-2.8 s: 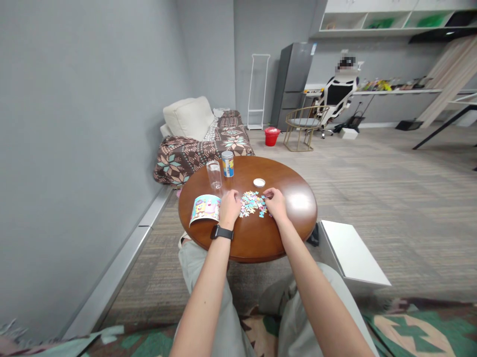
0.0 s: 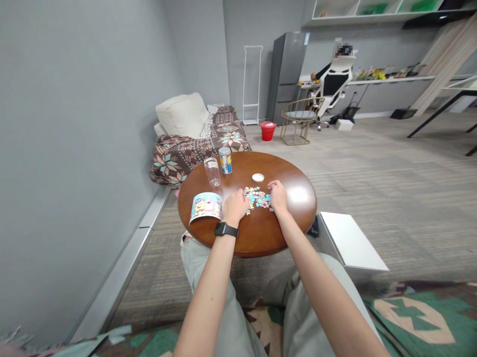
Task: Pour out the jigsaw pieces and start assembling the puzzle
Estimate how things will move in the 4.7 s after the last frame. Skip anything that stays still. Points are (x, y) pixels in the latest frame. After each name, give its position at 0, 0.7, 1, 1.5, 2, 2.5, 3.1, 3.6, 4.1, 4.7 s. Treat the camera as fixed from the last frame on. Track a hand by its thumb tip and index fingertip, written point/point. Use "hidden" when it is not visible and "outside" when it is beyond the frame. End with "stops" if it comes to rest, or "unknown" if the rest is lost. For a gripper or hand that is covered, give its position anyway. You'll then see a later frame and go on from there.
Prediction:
left hand: (243, 196)/(245, 199) (255, 207)/(258, 200) (252, 197)/(251, 204) (255, 203)/(254, 208) (254, 197)/(250, 211) (257, 203)/(251, 213) (244, 194)/(248, 194) (241, 198)/(247, 192) (242, 199)/(249, 193) (243, 200)/(250, 195)

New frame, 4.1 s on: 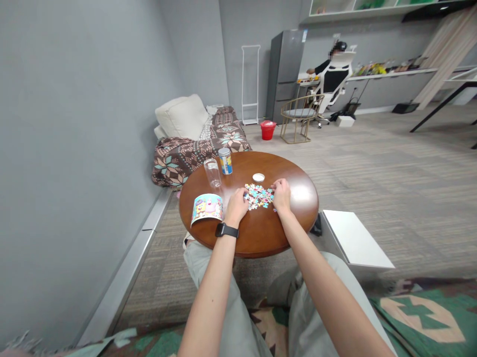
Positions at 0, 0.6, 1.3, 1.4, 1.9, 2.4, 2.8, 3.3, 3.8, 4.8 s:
left hand: (243, 199)/(249, 193) (243, 200)/(250, 195) (248, 197)/(251, 194) (249, 197)/(251, 195) (253, 200)/(252, 196) (252, 197)/(252, 195) (251, 196)/(252, 194) (237, 195)/(241, 192) (237, 196)/(240, 193) (242, 195)/(245, 196)
right hand: (277, 183)/(271, 185) (274, 183)/(271, 187) (254, 193)/(252, 194) (255, 194)/(251, 193) (257, 193)/(252, 191) (259, 194)/(252, 190) (257, 193)/(253, 193) (276, 184)/(270, 186) (281, 183)/(276, 185) (262, 192)/(254, 192)

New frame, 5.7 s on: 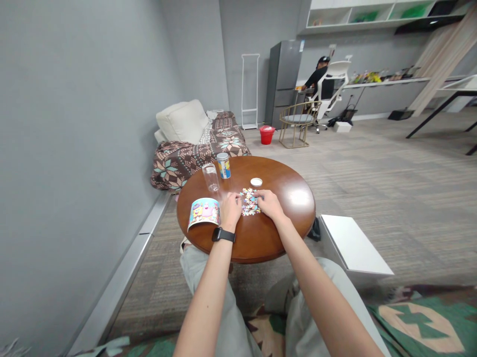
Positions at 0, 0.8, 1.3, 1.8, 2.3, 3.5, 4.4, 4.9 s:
left hand: (237, 198)/(241, 198) (246, 203)/(250, 200) (239, 200)/(242, 197) (245, 201)/(250, 196) (247, 202)/(250, 197) (248, 203)/(249, 197) (251, 204)/(254, 207) (251, 204)/(253, 201)
right hand: (260, 198)/(251, 197) (260, 197)/(250, 196) (262, 198)/(252, 197) (260, 196)/(250, 194) (261, 197)/(251, 194) (258, 198)/(250, 194) (268, 193)/(261, 193) (275, 190)/(271, 191)

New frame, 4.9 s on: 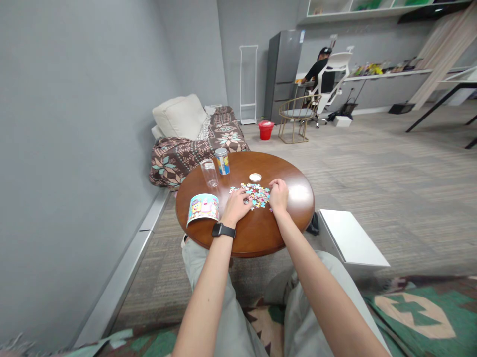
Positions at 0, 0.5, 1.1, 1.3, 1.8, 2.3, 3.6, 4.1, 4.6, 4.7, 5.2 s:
pile of colorful jigsaw pieces: (256, 195) (257, 196) (257, 194) (254, 192) (252, 191) (252, 190) (253, 189) (250, 190) stops
left hand: (250, 200)/(252, 197) (250, 201)/(251, 195) (256, 202)/(258, 197) (260, 208)/(264, 207) (264, 209)/(269, 203) (264, 207)/(268, 206) (252, 200)/(254, 202) (243, 198)/(245, 196) (234, 198)/(239, 202) (236, 200)/(242, 204) (238, 201)/(244, 205)
right hand: (274, 186)/(270, 187) (275, 186)/(270, 187) (275, 186)/(270, 187) (275, 185)/(271, 187) (276, 185)/(271, 187) (277, 185)/(272, 187) (269, 209)/(266, 207) (258, 198)/(259, 200) (267, 193)/(261, 192) (269, 191)/(264, 191) (259, 193)/(257, 191)

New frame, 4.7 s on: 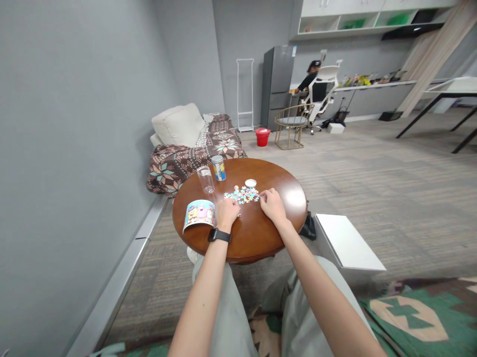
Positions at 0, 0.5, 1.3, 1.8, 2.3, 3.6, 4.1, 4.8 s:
left hand: (232, 206)/(238, 209) (234, 206)/(240, 211) (228, 203)/(235, 206) (244, 206)/(249, 203) (240, 205)/(245, 204) (240, 205)/(245, 204) (247, 207)/(253, 207) (249, 209)/(250, 209)
right hand: (264, 197)/(259, 197) (254, 199)/(252, 197) (259, 197)/(256, 195) (248, 205)/(243, 199) (248, 205)/(245, 200) (259, 202)/(250, 201) (257, 201)/(249, 202) (255, 197)/(252, 199)

